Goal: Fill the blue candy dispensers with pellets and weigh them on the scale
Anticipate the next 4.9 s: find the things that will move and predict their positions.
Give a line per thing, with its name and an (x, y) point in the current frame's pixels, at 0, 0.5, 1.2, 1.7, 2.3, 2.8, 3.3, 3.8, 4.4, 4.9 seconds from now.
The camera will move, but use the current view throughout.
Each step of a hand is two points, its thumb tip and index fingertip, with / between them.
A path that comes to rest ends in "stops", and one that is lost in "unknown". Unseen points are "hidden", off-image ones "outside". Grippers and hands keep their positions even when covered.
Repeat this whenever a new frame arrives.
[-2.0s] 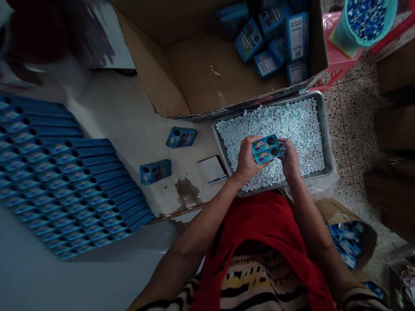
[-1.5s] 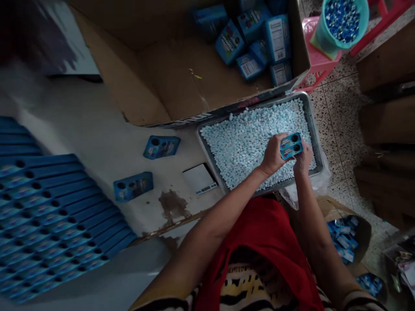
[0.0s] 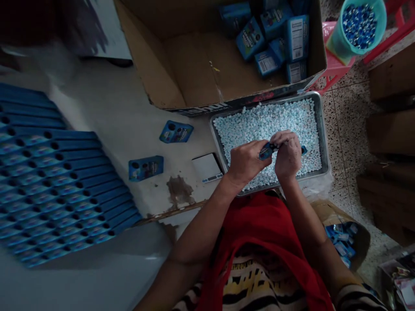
blue candy dispenser: (268, 150) (237, 147) (252, 153) (223, 150) (191, 135) stops
blue candy dispenser: (301, 151) (301, 151) (301, 151) (301, 151) (301, 151) (296, 155) (265, 150) (258, 152) (255, 152) (178, 174)
left hand: (267, 155)/(270, 145) (239, 152)/(242, 139) (248, 160)/(253, 149) (224, 154)/(223, 142) (195, 137)/(186, 130) (287, 165)/(290, 151) (265, 154)/(262, 145) (256, 155)/(259, 146) (263, 155)/(258, 146) (186, 177)/(173, 174)
right hand: (292, 137)/(279, 146) (262, 142)/(267, 134) (279, 126)/(273, 148) (281, 131)/(277, 142) (265, 144)/(267, 152) (312, 160)/(306, 165) (282, 147)/(288, 146) (303, 130)/(294, 139) (311, 130)/(307, 149) unknown

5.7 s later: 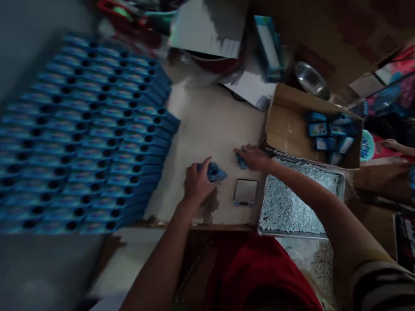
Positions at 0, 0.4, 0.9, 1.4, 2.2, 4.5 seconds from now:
blue candy dispenser: (211, 170) (212, 127) (206, 129) stops
blue candy dispenser: (240, 157) (232, 123) (236, 125) stops
blue candy dispenser: (243, 163) (230, 131) (236, 134) stops
blue candy dispenser: (217, 175) (219, 132) (213, 135) stops
blue candy dispenser: (318, 117) (318, 117) (320, 120) (303, 126) (304, 179) hidden
blue candy dispenser: (342, 120) (342, 120) (342, 123) (328, 123) (322, 168) (291, 196)
left hand: (218, 178)/(209, 158) (230, 134)/(209, 115) (318, 123)/(322, 117) (304, 130)/(306, 122) (313, 194)/(313, 170) unknown
right hand: (245, 159)/(237, 150) (235, 124)/(231, 122) (345, 129)/(348, 123) (332, 124)/(338, 120) (331, 177)/(327, 170) (290, 205)/(297, 187)

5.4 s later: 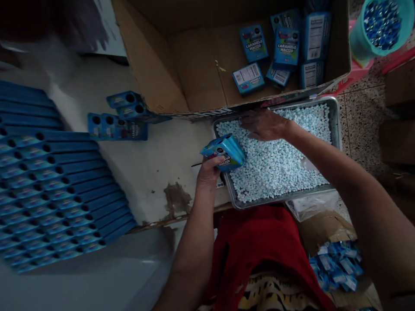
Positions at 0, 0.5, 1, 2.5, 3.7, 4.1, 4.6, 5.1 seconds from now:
blue candy dispenser: (219, 146) (248, 145) (285, 157) (248, 149) (269, 160) (247, 149) (253, 151) (263, 158)
blue candy dispenser: (228, 155) (253, 153) (274, 165) (251, 158) (266, 165) (248, 160) (254, 162) (262, 166)
left hand: (224, 157)/(221, 149) (250, 155)/(250, 138) (280, 175)/(268, 147) (252, 163)/(245, 143) (270, 171)/(263, 149) (257, 167)/(243, 141) (249, 163)/(251, 144) (259, 167)/(260, 147)

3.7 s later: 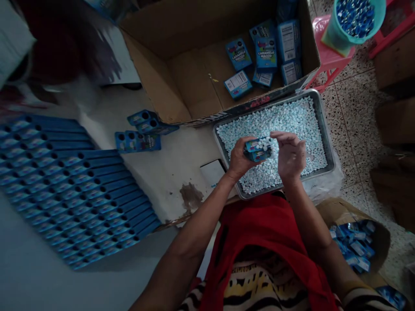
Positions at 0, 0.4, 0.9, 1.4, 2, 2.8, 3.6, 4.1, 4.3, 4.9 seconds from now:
blue candy dispenser: (257, 145) (242, 142) (247, 142) (253, 146) (249, 146) (241, 145) (257, 146) (234, 140) (186, 147) (182, 148)
blue candy dispenser: (260, 155) (245, 152) (249, 152) (256, 155) (251, 156) (241, 157) (241, 157) (241, 157) (241, 157) (247, 156)
left hand: (265, 160)/(256, 141) (254, 158)/(238, 137) (246, 155)/(245, 137) (255, 158)/(253, 139) (259, 161)/(247, 141) (247, 160)/(242, 139) (263, 151)/(260, 138) (232, 145)/(232, 134) (192, 152)/(180, 144) (247, 162)/(247, 150)
right hand: (304, 139)/(280, 141) (269, 153)/(278, 143) (293, 124)/(282, 132) (279, 128)/(265, 140) (269, 151)/(274, 141) (281, 134)/(280, 143) (290, 114)/(274, 140) (303, 131)/(302, 137) (291, 145)/(292, 148) (266, 151)/(269, 149)

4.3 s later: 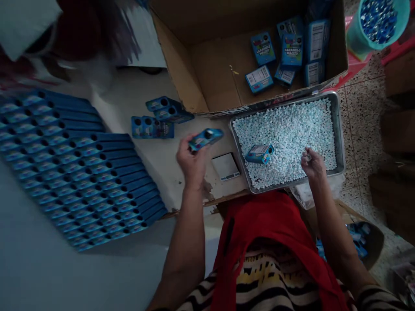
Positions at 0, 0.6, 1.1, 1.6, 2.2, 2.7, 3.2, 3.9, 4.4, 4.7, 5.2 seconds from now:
blue candy dispenser: (259, 154) (266, 153) (275, 152) (278, 154) (264, 152) (270, 154) (269, 151) (231, 148) (251, 145) (255, 145) (176, 178)
left hand: (211, 145)/(200, 135) (262, 158)/(263, 146) (278, 156)/(275, 146) (276, 158)/(278, 147) (270, 155)/(264, 147) (270, 157)/(272, 150) (263, 155)/(268, 147) (236, 151)/(228, 144) (252, 152)/(249, 141) (256, 151)/(253, 140) (182, 176)/(166, 178)
right hand: (306, 145)/(307, 149) (279, 150)/(282, 148) (319, 135)/(308, 145) (320, 132)/(308, 149) (292, 150)/(295, 150) (280, 154)/(273, 155) (282, 150)/(277, 147) (280, 136)/(284, 131) (273, 145)/(268, 143) (270, 143)/(269, 141) (271, 87)/(268, 83)

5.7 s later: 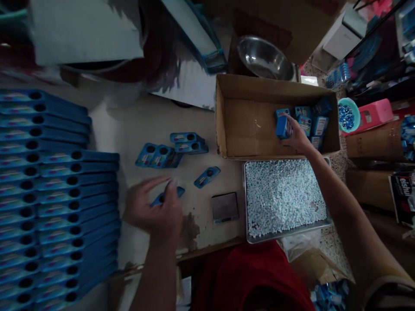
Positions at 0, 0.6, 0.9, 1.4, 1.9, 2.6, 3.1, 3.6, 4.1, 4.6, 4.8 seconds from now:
blue candy dispenser: (283, 127) (315, 178) (315, 175) (327, 196) (315, 202) (260, 195) (275, 195) (272, 198) (284, 205) (276, 203) (272, 203)
blue candy dispenser: (282, 113) (280, 125) (280, 130) (281, 174) (301, 195) (251, 187) (270, 186) (269, 188) (280, 195) (272, 193) (267, 193)
left hand: (184, 178)/(171, 175) (289, 127)/(287, 120) (288, 122)/(287, 122) (285, 171)/(285, 175) (303, 195)/(295, 192) (268, 203)/(252, 190) (276, 203)/(268, 187) (277, 205)/(266, 187) (287, 208)/(284, 191) (280, 207)/(275, 189) (275, 208)/(268, 189)
right hand: (280, 142)/(282, 118) (322, 178)/(308, 171) (312, 185)/(310, 168) (324, 208)/(332, 182) (309, 216)/(317, 188) (315, 183)/(309, 176) (296, 176)/(291, 179) (310, 186)/(298, 189) (336, 198)/(309, 196) (322, 204)/(307, 194) (307, 213)/(303, 205)

